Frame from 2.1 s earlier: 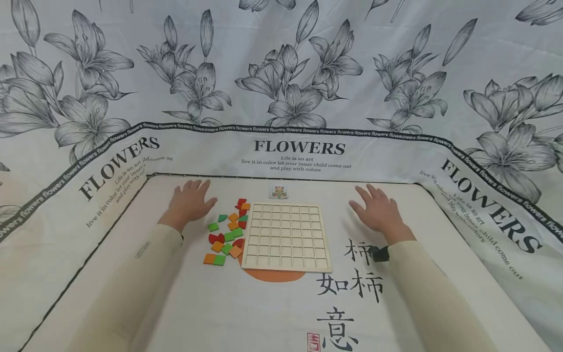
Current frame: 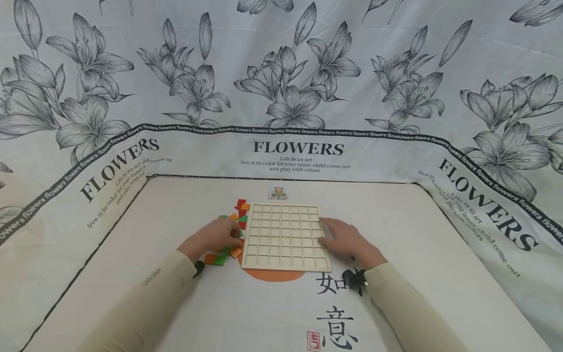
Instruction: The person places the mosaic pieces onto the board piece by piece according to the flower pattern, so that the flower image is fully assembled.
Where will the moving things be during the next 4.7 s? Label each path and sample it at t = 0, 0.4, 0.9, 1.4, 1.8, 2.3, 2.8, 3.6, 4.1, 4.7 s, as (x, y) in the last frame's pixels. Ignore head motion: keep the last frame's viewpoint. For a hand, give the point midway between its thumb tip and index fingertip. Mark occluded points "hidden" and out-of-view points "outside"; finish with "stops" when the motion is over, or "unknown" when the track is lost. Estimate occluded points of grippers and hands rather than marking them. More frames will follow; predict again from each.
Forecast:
red quarter-circle tile: hidden hidden hidden (241, 240) (247, 231) (258, 222) (266, 214) (275, 215) stops
left hand: (252, 242) (252, 245) (249, 246) (252, 241) (258, 229) (267, 221) (274, 212) (283, 211) (286, 213) (287, 217)

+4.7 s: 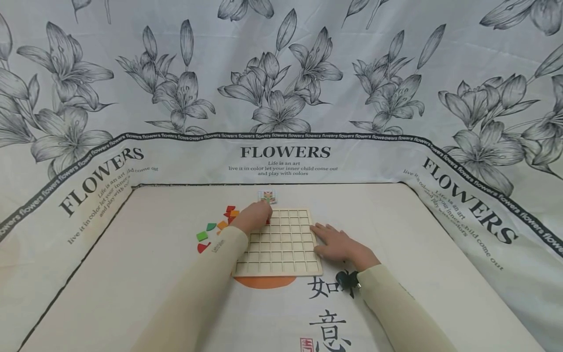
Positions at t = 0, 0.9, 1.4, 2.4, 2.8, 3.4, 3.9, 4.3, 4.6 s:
red quarter-circle tile: (230, 208) hidden hidden (231, 205) (229, 206) (243, 202) (253, 205) (266, 206) (275, 209)
left hand: (277, 221) (260, 211) (240, 204) (239, 209) (237, 206) (253, 201) (266, 203) (275, 205) (285, 207)

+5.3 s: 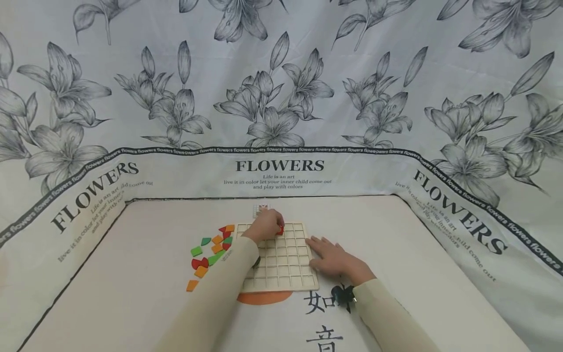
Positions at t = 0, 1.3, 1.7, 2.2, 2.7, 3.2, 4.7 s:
left hand: (290, 228) (290, 233) (288, 231) (270, 224) (243, 222) (235, 230) (232, 231)

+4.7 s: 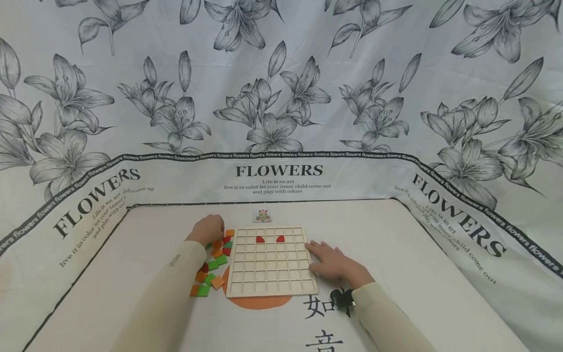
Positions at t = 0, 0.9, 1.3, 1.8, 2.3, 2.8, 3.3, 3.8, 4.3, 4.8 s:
red triangle tile: hidden (223, 236) (233, 233) (252, 229) (265, 232) (271, 235) stops
left hand: (232, 235) (231, 237) (241, 231) (262, 233) (273, 238) (277, 240) stops

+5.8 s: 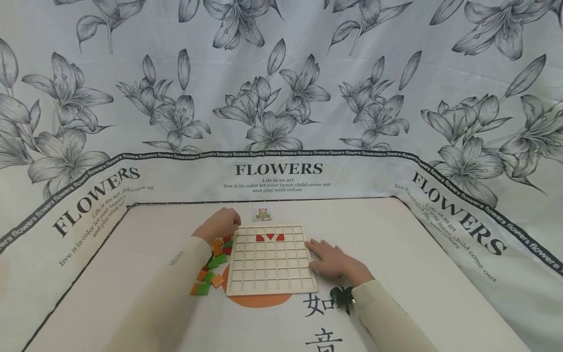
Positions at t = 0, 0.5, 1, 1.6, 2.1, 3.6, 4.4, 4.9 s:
orange square tile: hidden hidden hidden hidden (222, 241) (259, 233) (271, 241) (271, 244)
left hand: (248, 226) (237, 235) (229, 240) (228, 243) (230, 239) (265, 241) (277, 244) (281, 245)

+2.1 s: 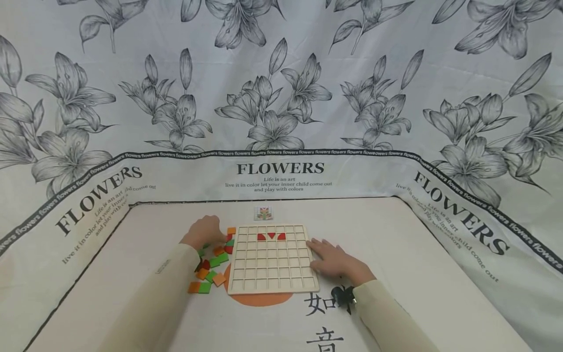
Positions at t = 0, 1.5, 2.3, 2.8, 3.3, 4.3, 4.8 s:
orange square tile: (223, 240) (260, 232) (273, 240) (272, 244) stops
left hand: (231, 238) (266, 241) (279, 243) (282, 245) (282, 245) (257, 223) (245, 227)

